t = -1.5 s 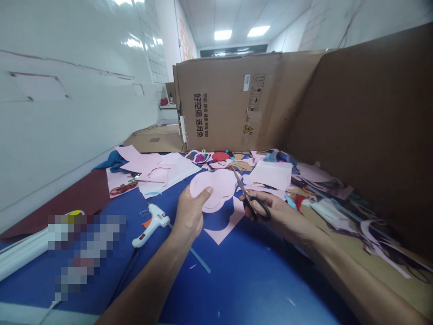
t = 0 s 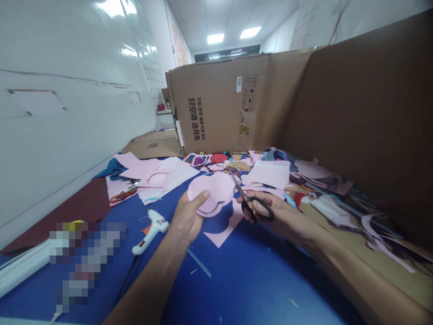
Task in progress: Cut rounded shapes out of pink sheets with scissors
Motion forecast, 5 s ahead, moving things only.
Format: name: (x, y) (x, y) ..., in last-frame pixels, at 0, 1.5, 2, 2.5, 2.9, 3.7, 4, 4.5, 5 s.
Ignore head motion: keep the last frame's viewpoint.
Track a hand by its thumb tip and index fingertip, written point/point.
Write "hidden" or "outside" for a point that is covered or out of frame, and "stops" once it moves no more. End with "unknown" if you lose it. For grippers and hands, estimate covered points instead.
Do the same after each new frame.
stack of rounded pink sheets: (211, 192) (207, 193) (206, 193) (209, 193) (213, 183) (205, 188) stops
small black-handled scissors: (248, 200) (246, 206) (245, 208) (245, 206) (247, 197) (238, 205) stops
left hand: (213, 191)/(205, 178) (207, 189)/(200, 180) (205, 188)/(199, 180) (204, 189)/(206, 185) (210, 191)/(211, 189) (213, 193)/(212, 194) stops
right hand: (250, 202)/(239, 202) (248, 211)/(239, 211) (245, 213)/(240, 215) (247, 210)/(240, 212) (250, 200)/(240, 200) (241, 211)/(233, 210) stops

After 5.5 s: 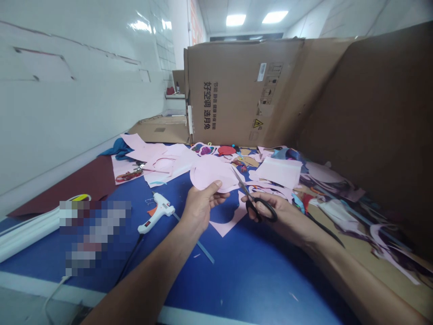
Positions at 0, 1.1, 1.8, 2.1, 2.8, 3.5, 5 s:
stack of rounded pink sheets: (214, 174) (213, 172) (212, 175) (210, 174) (194, 168) stops
small black-handled scissors: (250, 197) (250, 200) (245, 201) (246, 204) (239, 213) (259, 199) (257, 205)
left hand: (223, 181)/(220, 183) (221, 180)/(219, 180) (224, 183)/(222, 182) (221, 182)/(220, 181) (205, 174)/(202, 173) stops
right hand: (254, 204)/(243, 202) (249, 210)/(244, 207) (245, 212)/(241, 209) (244, 215)/(239, 211) (240, 225)/(233, 214) (255, 211)/(254, 197) (254, 214)/(258, 210)

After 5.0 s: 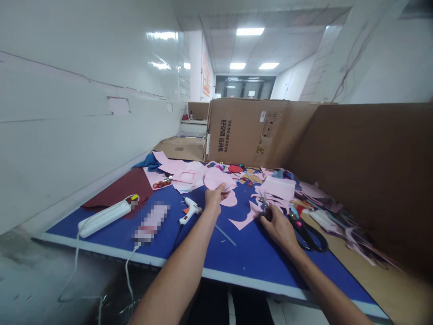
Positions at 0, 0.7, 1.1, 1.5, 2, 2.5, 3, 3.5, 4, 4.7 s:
stack of rounded pink sheets: (219, 180) (222, 179) (223, 179) (222, 179) (226, 179) (237, 180) (241, 189) (243, 188) (241, 188) (232, 184)
small black-handled scissors: (265, 209) (267, 208) (266, 206) (268, 207) (270, 190) (265, 182) (262, 186) (262, 186) (262, 185) (257, 191)
left hand: (226, 183)/(225, 184) (231, 185)/(227, 185) (231, 185)/(228, 186) (231, 184)/(228, 185) (234, 184)/(231, 185) (244, 189)/(239, 188) (249, 199)/(245, 192) (243, 187)/(240, 191) (251, 195)/(248, 195) (240, 187)/(237, 189)
right hand: (263, 215)/(266, 213) (264, 214)/(265, 214) (263, 214)/(264, 212) (266, 214)/(266, 210) (262, 197)/(262, 194) (259, 184)/(262, 184) (252, 191)/(258, 189) (253, 192)/(259, 188) (252, 191)/(258, 188) (251, 190)/(250, 187)

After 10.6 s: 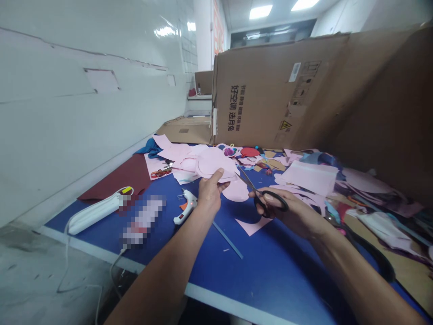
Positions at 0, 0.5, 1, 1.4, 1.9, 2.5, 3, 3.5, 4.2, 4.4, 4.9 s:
stack of rounded pink sheets: (216, 164) (216, 163) (217, 163) (221, 163) (227, 166) stops
left hand: (225, 169)/(221, 167) (224, 168)/(220, 167) (224, 168)/(222, 167) (230, 169)/(226, 168) (237, 172)/(232, 172) stops

